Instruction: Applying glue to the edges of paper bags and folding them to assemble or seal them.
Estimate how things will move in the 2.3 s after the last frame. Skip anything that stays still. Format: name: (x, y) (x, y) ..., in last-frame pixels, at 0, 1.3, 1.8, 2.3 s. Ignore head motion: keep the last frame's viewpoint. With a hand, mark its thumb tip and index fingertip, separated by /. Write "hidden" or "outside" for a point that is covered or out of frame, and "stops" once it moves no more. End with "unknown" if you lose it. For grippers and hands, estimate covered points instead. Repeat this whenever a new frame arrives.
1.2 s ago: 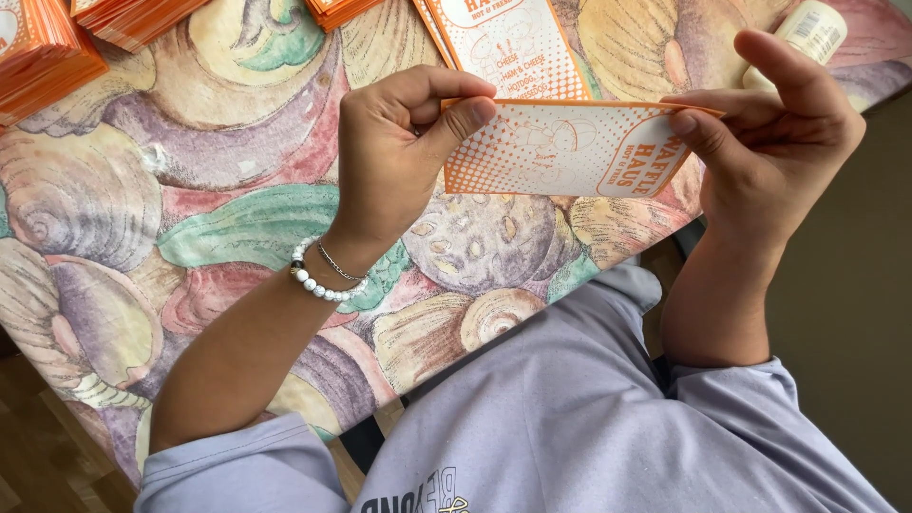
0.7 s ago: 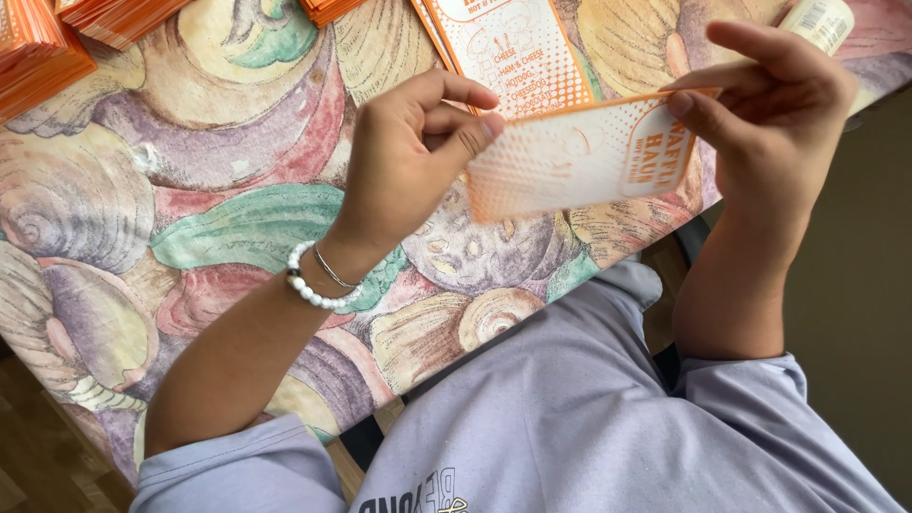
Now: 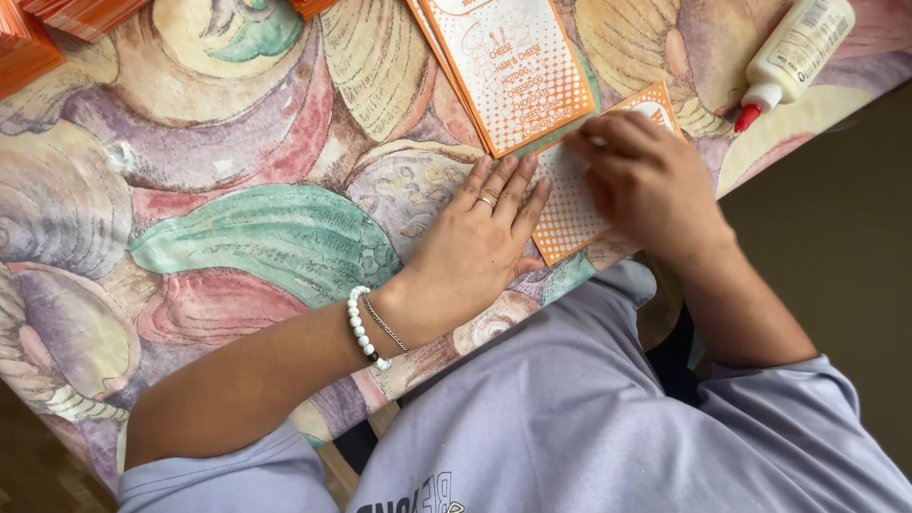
orange and white Waffle Haus paper bag: (601, 174) hidden hidden outside
left hand: (545, 265)/(549, 180) (584, 318)/(601, 239) (568, 312)/(594, 244) (555, 240)/(564, 173)

